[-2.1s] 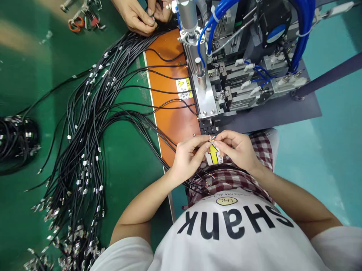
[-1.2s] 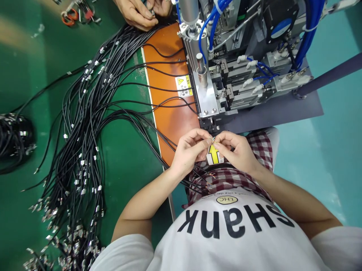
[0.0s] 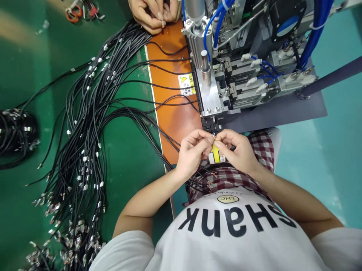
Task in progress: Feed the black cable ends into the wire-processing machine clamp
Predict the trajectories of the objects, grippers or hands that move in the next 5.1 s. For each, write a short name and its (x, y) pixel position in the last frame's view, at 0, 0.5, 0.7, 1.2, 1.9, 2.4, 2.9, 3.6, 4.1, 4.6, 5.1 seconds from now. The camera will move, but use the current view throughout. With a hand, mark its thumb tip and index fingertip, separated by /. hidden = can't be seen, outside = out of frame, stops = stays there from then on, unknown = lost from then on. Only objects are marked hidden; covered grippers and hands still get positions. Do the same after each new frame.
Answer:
black cable: (167, 136) (171, 138) (170, 139) (170, 140) (173, 135) (173, 125) stops
left hand: (214, 138)/(213, 139) (220, 144)/(217, 145) (219, 143)/(216, 144) (220, 143)/(216, 144) (215, 142)/(217, 139) (208, 128)/(215, 126) stops
right hand: (216, 143)/(218, 145) (222, 140)/(224, 144) (223, 142)/(220, 138) (222, 143)/(219, 141) (225, 136)/(226, 139) (222, 122)/(223, 126) stops

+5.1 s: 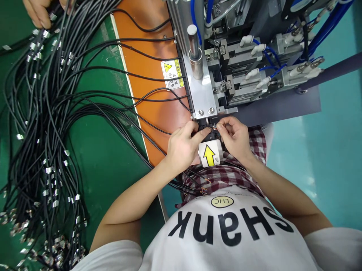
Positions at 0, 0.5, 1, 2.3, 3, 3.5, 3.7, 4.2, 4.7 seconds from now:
black cable: (157, 129) (158, 129) (158, 129) (162, 126) (160, 126) (160, 125) (160, 125) (144, 115) (152, 114)
left hand: (202, 135)/(208, 129) (200, 136)/(209, 130) (202, 136)/(208, 130) (200, 137)/(208, 130) (199, 136)/(207, 132) (182, 146)/(191, 132) (182, 146)/(191, 132) (180, 137)/(186, 123) (196, 175)/(197, 172)
right hand: (217, 125)/(219, 129) (220, 121)/(218, 124) (220, 125)/(218, 128) (218, 120)/(218, 128) (218, 125)/(218, 130) (219, 122)/(219, 129) (217, 125)/(219, 130) (239, 125)/(229, 130) (236, 147)/(232, 147)

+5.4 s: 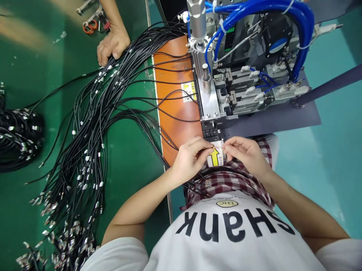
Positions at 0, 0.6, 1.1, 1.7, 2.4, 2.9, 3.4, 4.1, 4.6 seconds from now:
left hand: (212, 151)/(214, 150) (215, 152)/(214, 148) (216, 143)/(216, 145) (219, 148)/(215, 147) (221, 154)/(219, 151) (219, 151)/(215, 149) (217, 150)/(215, 148) (218, 151)/(213, 147) (215, 145)/(212, 145)
right hand: (223, 149)/(222, 149) (216, 150)/(217, 151) (216, 148)/(217, 150) (217, 144)/(219, 144) (222, 140)/(223, 144) (218, 149)/(220, 149) stops

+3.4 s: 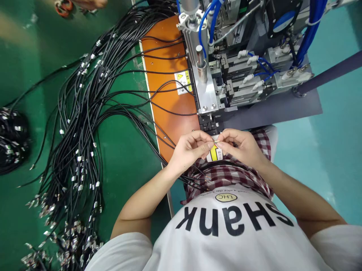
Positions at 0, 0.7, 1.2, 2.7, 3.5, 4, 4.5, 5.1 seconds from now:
right hand: (217, 144)/(218, 146) (215, 147)/(215, 149) (215, 145)/(216, 149) (216, 142)/(216, 144) (216, 140)/(217, 141) (218, 140)/(218, 143) (219, 136)/(219, 137) (217, 141)/(217, 143)

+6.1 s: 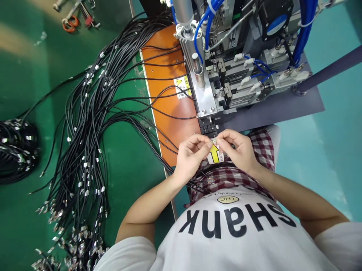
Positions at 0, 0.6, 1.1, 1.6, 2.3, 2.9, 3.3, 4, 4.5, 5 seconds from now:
left hand: (213, 144)/(210, 144) (217, 152)/(217, 149) (208, 129)/(214, 126) (207, 130)/(214, 126) (206, 130)/(215, 126) (207, 131)/(214, 126) (206, 131)/(215, 126) (206, 132)/(215, 126) (204, 132)/(214, 126) (205, 128)/(212, 127)
right hand: (218, 141)/(218, 144) (220, 145)/(222, 150) (219, 122)/(221, 126) (219, 122)/(221, 126) (220, 123)/(221, 126) (223, 123)/(223, 125) (219, 124)/(221, 126) (219, 124)/(220, 129) (219, 123)/(221, 127) (222, 121)/(222, 123)

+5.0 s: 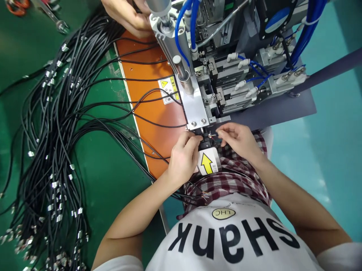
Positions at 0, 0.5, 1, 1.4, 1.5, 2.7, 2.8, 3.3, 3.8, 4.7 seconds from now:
black cable: (157, 152) (156, 153) (156, 153) (156, 152) (156, 151) (157, 142) (157, 143) stops

